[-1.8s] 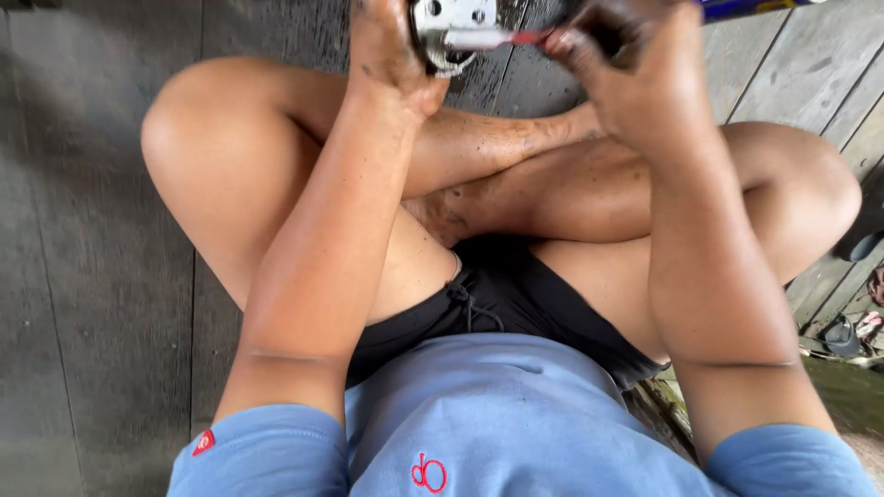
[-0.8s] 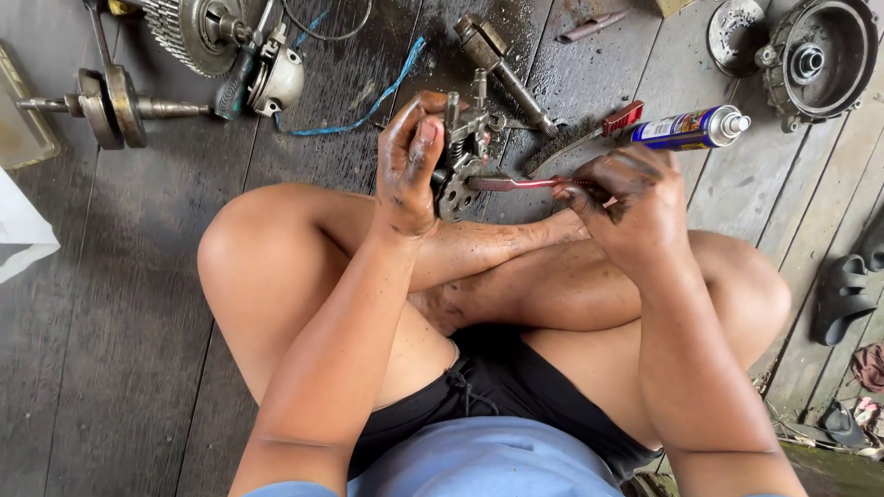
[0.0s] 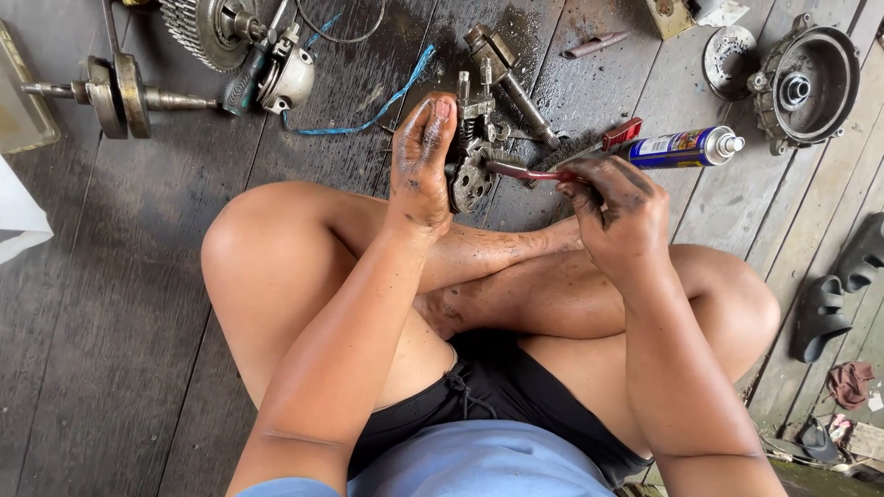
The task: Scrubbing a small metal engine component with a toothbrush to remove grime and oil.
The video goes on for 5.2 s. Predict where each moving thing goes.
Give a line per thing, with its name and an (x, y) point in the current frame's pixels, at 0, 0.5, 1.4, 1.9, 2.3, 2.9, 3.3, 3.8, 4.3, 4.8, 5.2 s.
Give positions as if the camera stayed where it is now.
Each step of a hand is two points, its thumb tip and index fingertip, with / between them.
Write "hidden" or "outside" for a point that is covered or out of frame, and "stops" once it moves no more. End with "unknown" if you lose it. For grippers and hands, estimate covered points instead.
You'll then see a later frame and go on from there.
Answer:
small metal engine cylinder head: (474, 152) (474, 154) (477, 155) (467, 149) (455, 157) (440, 143) (448, 147) (438, 160) (437, 144) (460, 162) (464, 167)
red and white toothbrush: (541, 175) (547, 169) (513, 205) (511, 204) (534, 177) (508, 178) (512, 193) (507, 201) (540, 171) (521, 200) (585, 145)
left hand: (441, 110)/(461, 127) (446, 109)/(463, 133) (456, 114)/(471, 139) (438, 108)/(462, 111) (428, 107)/(452, 112) (400, 105)/(422, 120) (402, 107)/(427, 112) (395, 128)/(434, 120) (387, 95)/(424, 113) (438, 93)/(466, 122) (449, 119)/(473, 133)
right hand: (556, 184)/(555, 180) (567, 175)/(567, 173) (543, 191)/(542, 188) (545, 193)/(543, 190) (556, 179)/(552, 176) (527, 188)/(530, 183) (538, 196)/(536, 189) (524, 212)/(520, 209) (559, 187)/(551, 185) (554, 192)/(554, 184) (609, 169)/(610, 153)

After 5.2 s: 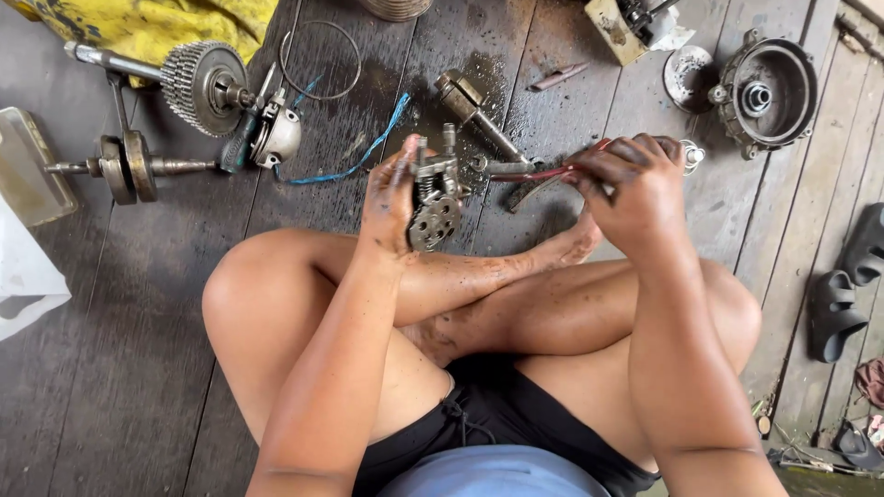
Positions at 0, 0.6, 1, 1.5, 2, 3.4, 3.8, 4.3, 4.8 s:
small metal engine cylinder head: (435, 204) (434, 218) (434, 221) (432, 221) (414, 223) (424, 228) (422, 227) (431, 230) (429, 241)
red and white toothbrush: (544, 175) (485, 251) (531, 197) (511, 226) (524, 211) (494, 237) (476, 235) (495, 229) (501, 225)
left hand: (415, 165)/(442, 173) (407, 154)/(445, 181) (406, 155)/(445, 184) (410, 160)/(441, 191) (377, 160)/(430, 181) (398, 171)/(444, 193) (386, 175)/(438, 194) (400, 180)/(450, 198) (417, 208)/(452, 213)
right hand: (568, 195)/(567, 181) (523, 227)/(520, 219) (545, 207)/(550, 203) (537, 216)/(541, 211) (535, 217)/(545, 211) (507, 241)/(506, 248) (486, 247)/(496, 275) (508, 240)/(508, 252) (516, 236)/(516, 249)

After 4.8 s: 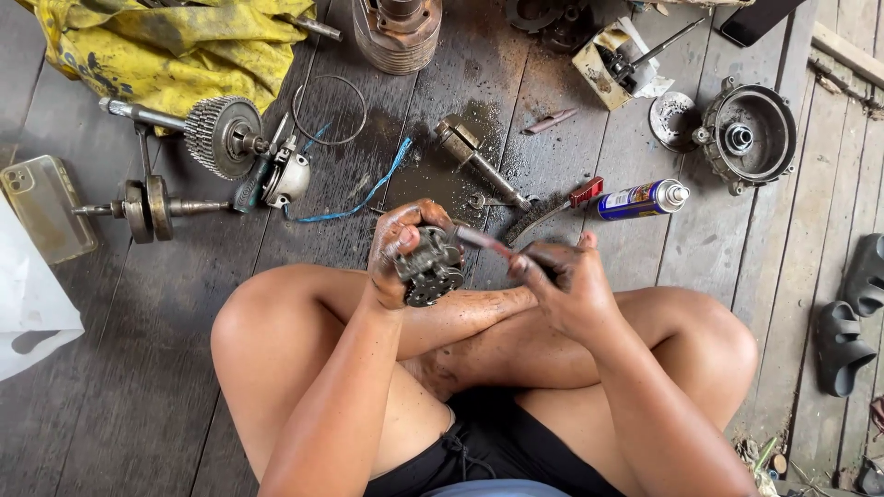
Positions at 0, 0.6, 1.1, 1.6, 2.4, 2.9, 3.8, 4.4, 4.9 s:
small metal engine cylinder head: (431, 266) (449, 273) (450, 282) (461, 285) (463, 287) (415, 218) (430, 225) (432, 228) (449, 240)
red and white toothbrush: (501, 250) (497, 249) (511, 253) (508, 277) (512, 265) (510, 242) (524, 227) (477, 268) (507, 238)
left hand: (418, 235)/(453, 239) (419, 249)/(458, 198) (430, 248)/(465, 208) (429, 232)/(484, 207) (438, 234)/(492, 208) (353, 187)/(400, 170) (377, 190)/(428, 182) (389, 180)/(440, 186) (429, 201)/(454, 209)
right hand: (515, 260)/(516, 273) (516, 265)/(517, 277) (540, 265)/(541, 263) (524, 263)/(526, 268) (535, 274)/(536, 272) (526, 256)/(530, 257) (538, 243)/(535, 242) (503, 258)/(506, 250) (528, 249)/(530, 237)

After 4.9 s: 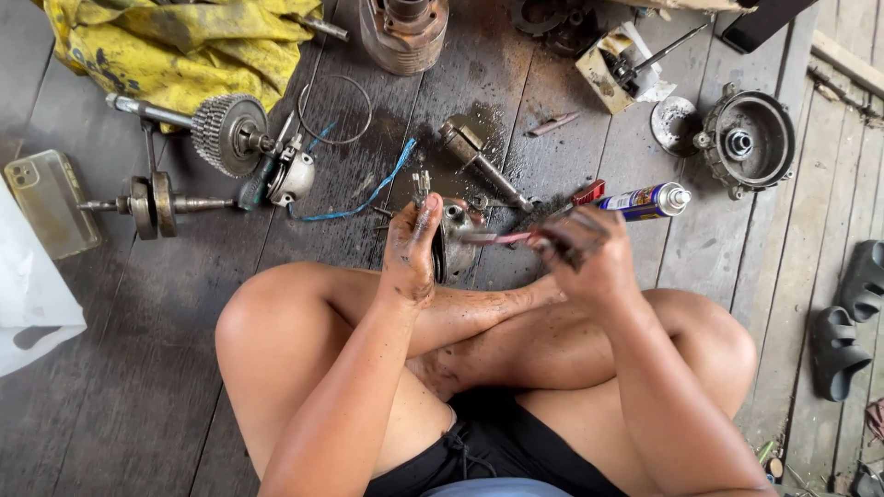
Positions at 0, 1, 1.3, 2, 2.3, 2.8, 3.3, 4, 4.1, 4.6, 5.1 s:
small metal engine cylinder head: (453, 239) (460, 250) (460, 272) (461, 253) (455, 249) (454, 247) (452, 251) (447, 254) (445, 250) (423, 246) (407, 232)
red and white toothbrush: (510, 237) (529, 236) (525, 255) (532, 239) (534, 222) (491, 269) (507, 223) (498, 241) (499, 233) (486, 266) (488, 238)
left hand: (434, 200)/(458, 209) (452, 211)/(459, 235) (483, 234)/(471, 257) (466, 206)/(461, 242) (451, 210)/(456, 236) (441, 212)/(456, 217) (443, 225)/(458, 212) (431, 230)/(446, 212) (430, 227)/(443, 210) (388, 213)/(418, 201) (352, 198)/(396, 192)
right hand: (531, 248)/(533, 236) (549, 242)/(551, 240) (542, 247)/(549, 250) (561, 236)/(555, 234) (554, 239)/(549, 236) (508, 252)/(515, 243) (519, 234)/(516, 240) (509, 244)/(512, 262) (512, 242)/(515, 255) (506, 262)/(518, 293) (498, 255)/(509, 255)

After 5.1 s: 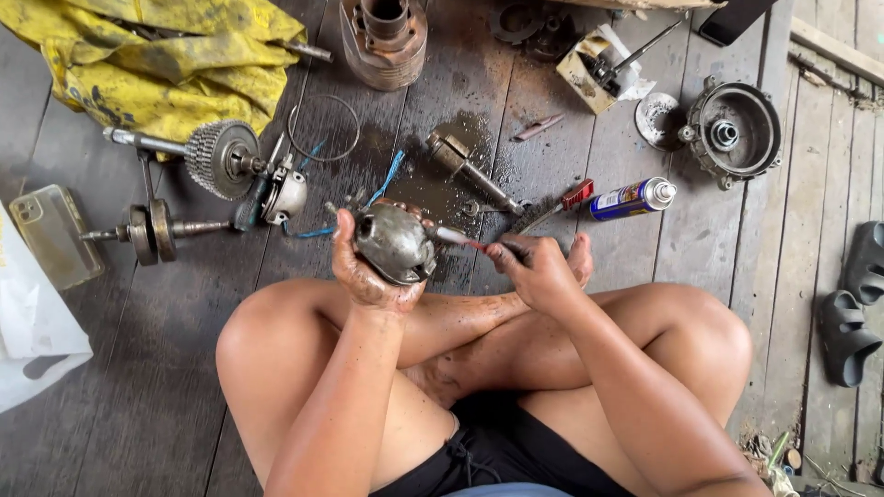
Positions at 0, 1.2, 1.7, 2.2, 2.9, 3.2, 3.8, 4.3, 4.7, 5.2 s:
small metal engine cylinder head: (394, 244) (409, 246) (416, 256) (428, 259) (423, 259) (422, 241) (408, 236) (401, 236) (422, 245) (433, 260)
red and white toothbrush: (475, 244) (492, 233) (469, 266) (494, 273) (511, 247) (483, 266) (477, 251) (489, 240) (495, 217) (492, 237)
left hand: (338, 215)/(380, 206) (358, 214)/(399, 206) (371, 216)/(407, 211) (388, 219)/(424, 217) (373, 214)/(413, 213) (394, 204)/(420, 208) (375, 208)/(381, 205) (367, 217)/(374, 205) (402, 215)/(410, 205) (421, 220)/(430, 216)
right hand: (485, 260)/(498, 260) (508, 236)/(527, 222) (482, 253)/(496, 238) (525, 243)/(542, 236) (538, 243)/(551, 228) (513, 246)/(530, 238) (496, 251)/(511, 261) (505, 247)/(522, 252) (514, 231)/(526, 234) (511, 247)/(529, 244)

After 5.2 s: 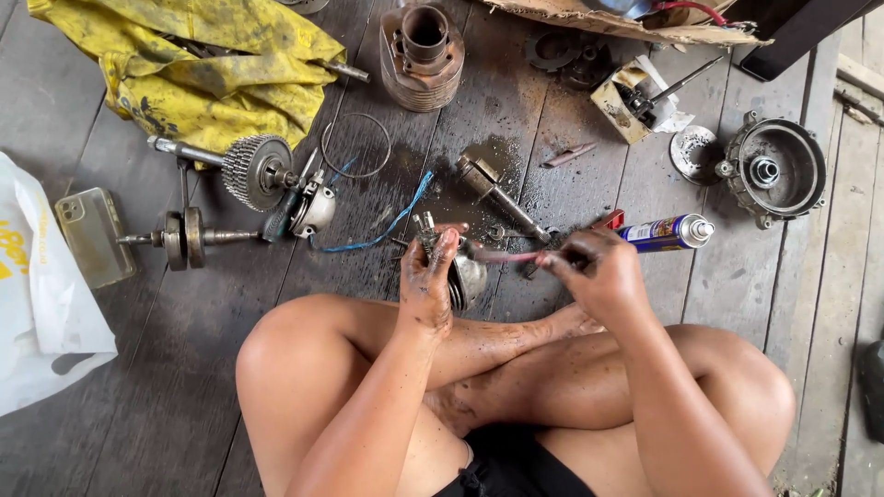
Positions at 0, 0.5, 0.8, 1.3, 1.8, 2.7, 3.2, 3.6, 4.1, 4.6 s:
red and white toothbrush: (521, 257) (507, 298) (523, 265) (522, 278) (522, 266) (512, 269) (510, 271) (514, 279) (507, 281) (503, 286)
left hand: (452, 236)/(461, 232) (468, 239)/(475, 241) (466, 236)/(483, 244) (462, 234)/(484, 244) (463, 235)/(482, 248) (457, 233)/(487, 242) (464, 244)/(479, 245) (456, 240)/(472, 241) (430, 226)/(467, 239) (425, 225)/(457, 233)
right hand: (540, 268)/(559, 266) (546, 275)/(559, 266) (550, 279)/(562, 268) (547, 285)/(567, 286) (546, 280)/(563, 273) (535, 283)/(549, 272) (534, 278)/(552, 271) (532, 284)/(550, 280) (529, 284)/(546, 281) (521, 288)/(547, 288)

